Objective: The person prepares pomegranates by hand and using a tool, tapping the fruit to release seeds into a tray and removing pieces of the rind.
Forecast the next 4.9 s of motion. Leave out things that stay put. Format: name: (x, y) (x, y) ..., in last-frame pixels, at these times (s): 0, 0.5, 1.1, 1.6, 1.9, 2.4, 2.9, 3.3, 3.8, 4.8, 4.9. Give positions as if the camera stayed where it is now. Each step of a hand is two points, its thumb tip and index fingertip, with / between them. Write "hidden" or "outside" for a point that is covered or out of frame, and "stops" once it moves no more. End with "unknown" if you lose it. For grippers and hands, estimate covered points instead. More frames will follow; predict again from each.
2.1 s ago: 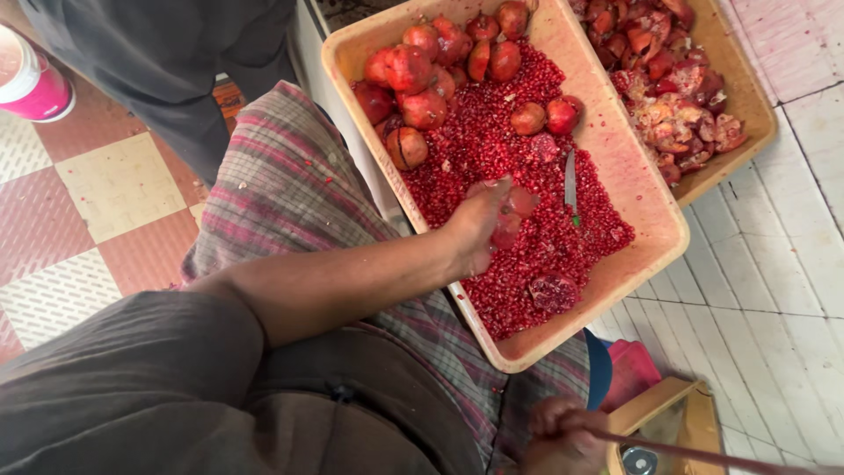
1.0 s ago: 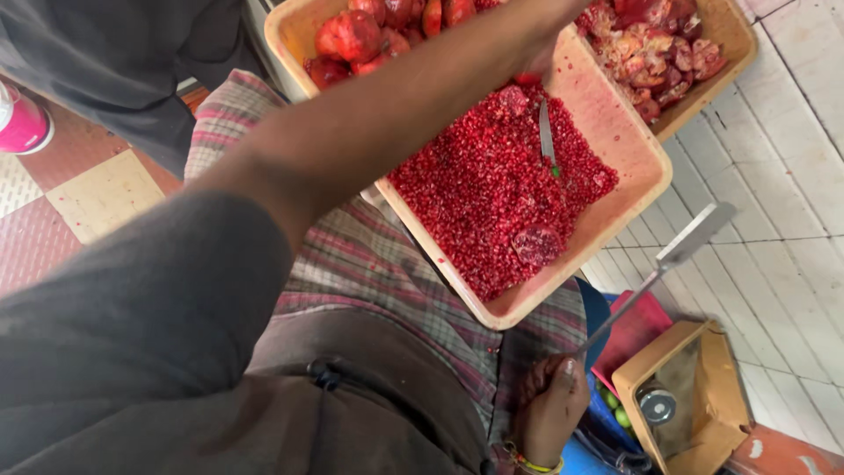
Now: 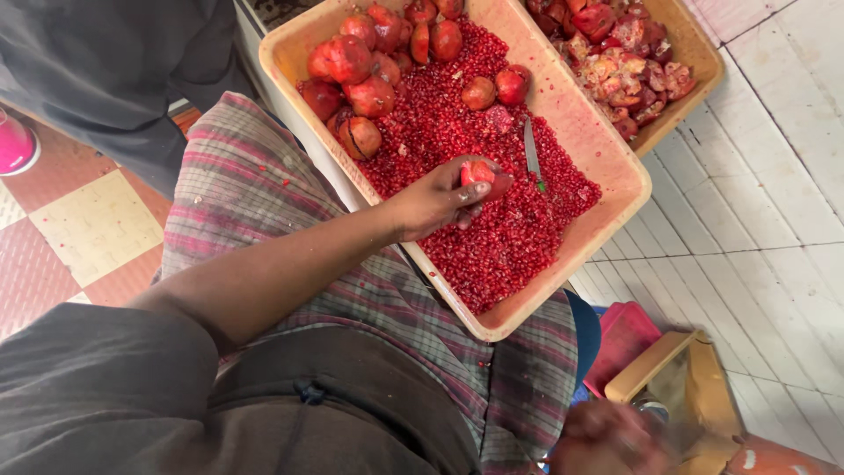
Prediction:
long steel spatula: (675, 306) (703, 300) (487, 184) (579, 179) (600, 165) (599, 156) (594, 138) (487, 218) hidden hidden hidden
pomegranate half: (483, 179) (497, 193) (480, 278) (502, 258) (514, 241) (512, 236) (498, 165) (469, 135) (462, 169) (467, 180) (472, 178)
left hand: (489, 185)/(503, 177) (485, 181)/(498, 193) (470, 299)/(507, 271) (500, 278)/(501, 236) (505, 262)/(511, 211) (508, 256)/(510, 206) (479, 152)/(492, 131) (439, 114)/(488, 123) (450, 136)/(470, 141) (437, 129)/(480, 148) (436, 129)/(482, 149)
right hand: (635, 411)/(626, 409) (562, 356)/(558, 356) (472, 302)/(483, 268) (495, 281)/(508, 276) (501, 266)/(527, 255) (511, 256)/(537, 242) (555, 264)/(544, 260) (507, 333)/(510, 336) (555, 345)/(544, 338) (550, 342)/(541, 341) (513, 338)/(509, 337)

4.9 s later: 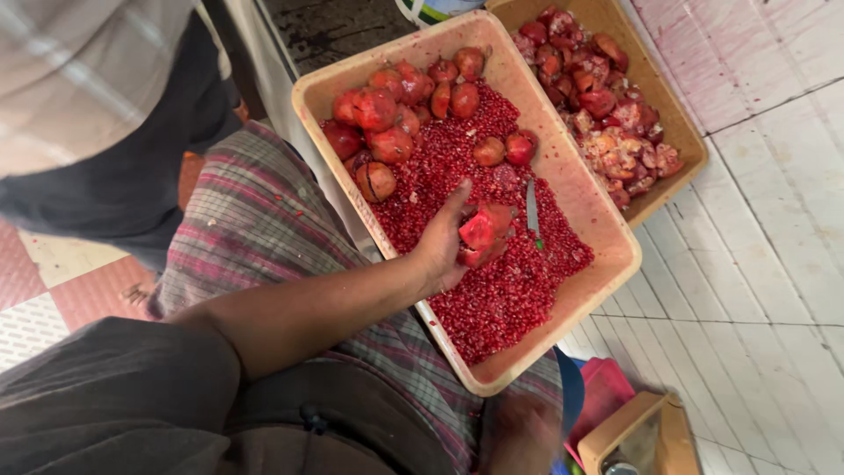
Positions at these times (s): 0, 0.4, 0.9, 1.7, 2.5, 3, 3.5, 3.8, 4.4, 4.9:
long steel spatula: hidden (502, 282) (502, 282) (502, 284) (682, 472) (529, 292) (559, 312) (579, 325) (624, 355) (611, 337)
pomegranate half: (485, 232) (472, 229) (475, 225) (469, 227) (485, 218) (471, 240) (490, 245) (471, 246) (628, 112) hidden
left hand: (462, 187)/(500, 209) (449, 180)/(496, 206) (451, 189)/(475, 204) (465, 188)/(485, 202) (478, 206)/(486, 203) (463, 201)/(479, 217) (476, 218)/(484, 223) (472, 220)/(471, 230) (595, 108)/(571, 135) (469, 210)/(478, 208)
right hand: (510, 391)/(505, 390) (519, 408)/(514, 406) (524, 413)/(518, 413) (503, 408)/(502, 403) (520, 403)/(516, 402) (520, 396)/(517, 400) (521, 398)/(516, 400) (537, 416)/(530, 418) (554, 420)/(536, 433) (548, 411)/(529, 427)

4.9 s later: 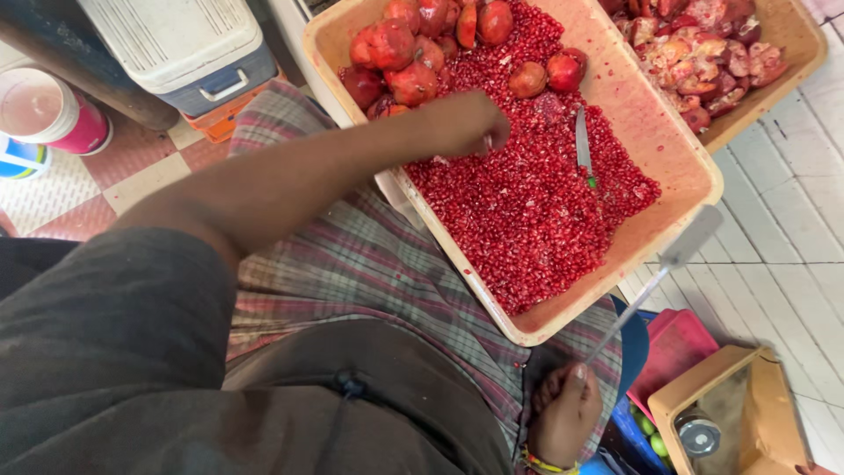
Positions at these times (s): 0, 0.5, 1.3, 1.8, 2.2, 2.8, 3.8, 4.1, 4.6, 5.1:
long steel spatula: (655, 280) (661, 285) (676, 299) (660, 287) (651, 295) (647, 290) (510, 215) (512, 225) (515, 240) (515, 240)
split red pomegranate: (388, 46) (388, 46) (388, 46) (416, 43) (492, 90) (495, 93) (473, 119) (502, 180) (502, 196) (508, 199)
left hand: (480, 149)/(491, 146) (434, 157)/(442, 159) (383, 144)/(414, 125) (440, 97)/(452, 97) (474, 69)/(507, 41) (506, 34)/(525, 73) (411, 72)/(456, 80) (426, 128)/(483, 100) (468, 207)/(523, 147) (506, 242)/(529, 161)
right hand: (579, 365)/(559, 381) (581, 366)/(563, 380) (587, 372)/(570, 386) (581, 371)/(563, 388) (583, 371)/(565, 387) (577, 369)/(563, 382) (513, 268)/(535, 243) (502, 240)/(531, 195) (482, 242)/(499, 217) (520, 215)/(539, 220)

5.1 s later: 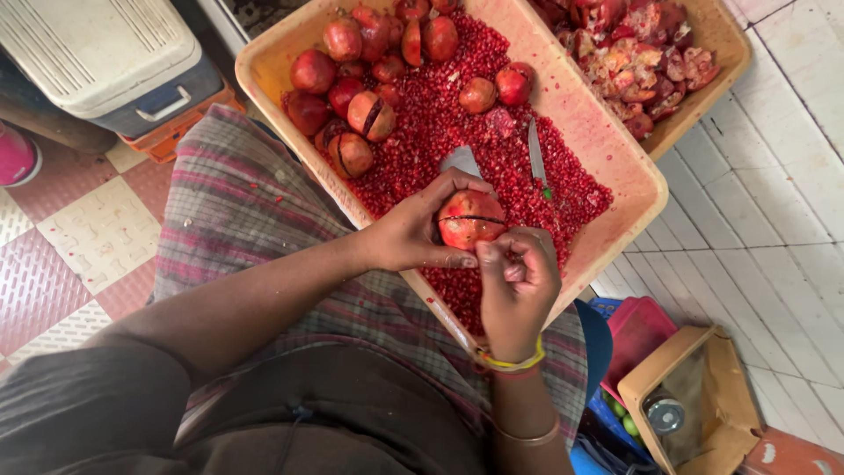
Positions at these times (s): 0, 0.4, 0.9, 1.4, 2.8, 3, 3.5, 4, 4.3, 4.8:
long steel spatula: (460, 169) (460, 169) (460, 169) (460, 169) (460, 169) (460, 169) (460, 169) (460, 169) (465, 255) (537, 228)
knife with green and white handle: (541, 173) (541, 173) (534, 184) (611, 147) (593, 95) (591, 98) (588, 100) (562, 152) (512, 184) (512, 184)
split red pomegranate: (471, 220) (478, 150) (548, 86) (574, 77) (581, 61) (582, 64) (573, 48) (498, 117) (453, 151) (452, 216)
left hand: (472, 269)/(486, 190) (477, 184)/(487, 107) (537, 122)/(570, 55) (558, 110)/(577, 59) (557, 89)/(576, 49) (561, 99)/(580, 41) (562, 76)/(568, 26) (487, 145)/(488, 87) (462, 178)/(457, 118) (444, 224)/(467, 154)
right hand: (482, 243)/(500, 246) (554, 204)/(557, 200) (541, 216)/(550, 215) (588, 179)/(598, 173) (579, 136)/(594, 123) (576, 126)/(587, 117) (585, 139)/(591, 124) (552, 167)/(574, 148) (473, 288)/(502, 280) (520, 284)/(526, 280)

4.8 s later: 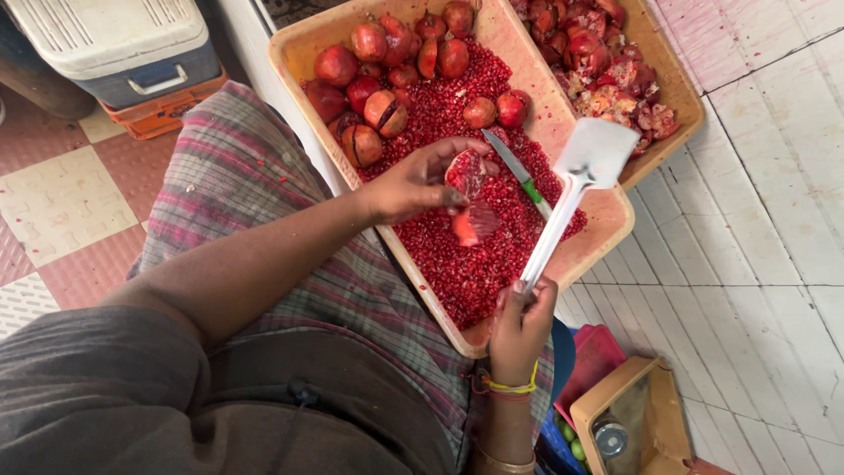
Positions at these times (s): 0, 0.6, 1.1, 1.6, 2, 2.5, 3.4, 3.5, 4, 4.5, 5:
long steel spatula: (561, 218) (575, 199) (556, 208) (553, 192) (528, 210) (585, 217) (580, 199) (575, 197) (588, 201) (566, 188) (552, 253)
split red pomegranate: (472, 205) (499, 264) (506, 259) (490, 255) (480, 251) (514, 267) (515, 252) (515, 256) (522, 260) (513, 196) (487, 160)
small cut pomegranate piece: (464, 173) (481, 212) (474, 139) stops
left hand: (462, 212)/(489, 154) (461, 187)/(513, 201) (492, 283)/(519, 247) (484, 271)/(504, 236) (486, 270)/(503, 234) (506, 283)/(533, 243) (512, 280)/(536, 230) (512, 284)/(538, 245) (529, 278)/(549, 242) (508, 186)/(512, 165) (457, 121)/(508, 139)
right hand: (515, 280)/(520, 279) (489, 277)/(515, 246) (544, 263)/(514, 256) (492, 282)/(506, 263) (484, 274)/(494, 256) (524, 276)/(549, 281) (517, 280)/(524, 266) (515, 284)/(522, 268) (525, 274)/(523, 264) (542, 260)/(532, 259) (541, 357)/(536, 350)

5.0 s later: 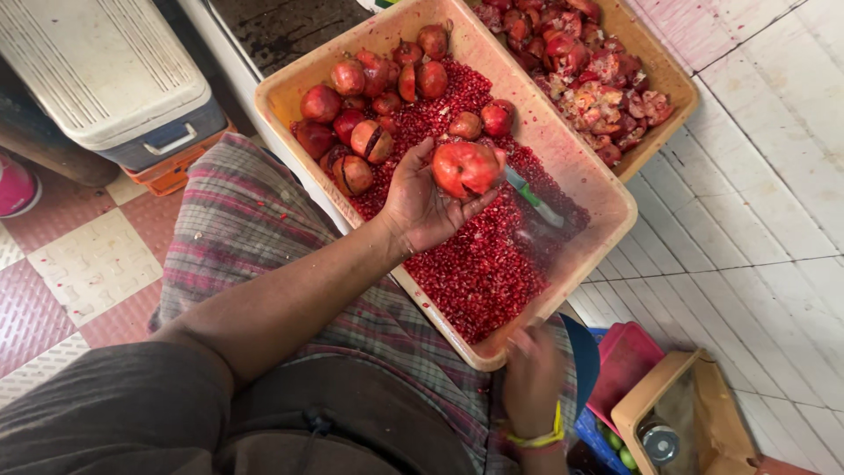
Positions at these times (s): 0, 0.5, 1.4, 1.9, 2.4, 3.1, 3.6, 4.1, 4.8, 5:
long steel spatula: (547, 251) (543, 234) hidden hidden (501, 259) (492, 258) (486, 258) (682, 395) (533, 262) (671, 287)
split red pomegranate: (466, 169) (460, 202) (458, 206) (456, 202) (454, 201) (459, 206) (445, 214) (458, 200) (458, 221) (455, 214)
left hand: (430, 137)/(483, 146) (432, 168)/(474, 177) (433, 168)/(473, 176) (436, 173)/(460, 183) (415, 166)/(460, 174) (459, 188)/(463, 177) (440, 179)/(471, 187) (443, 187)/(471, 186) (443, 183)/(465, 191) (453, 194)/(468, 193)
right hand: (544, 357)/(541, 350) (522, 355)/(522, 357) (500, 370)/(496, 366) (528, 381)/(531, 388) (529, 380)/(516, 376) (558, 383)/(545, 383) (502, 357)/(503, 356) (562, 384)/(534, 406) (522, 375)/(517, 378) (538, 384)/(526, 386)

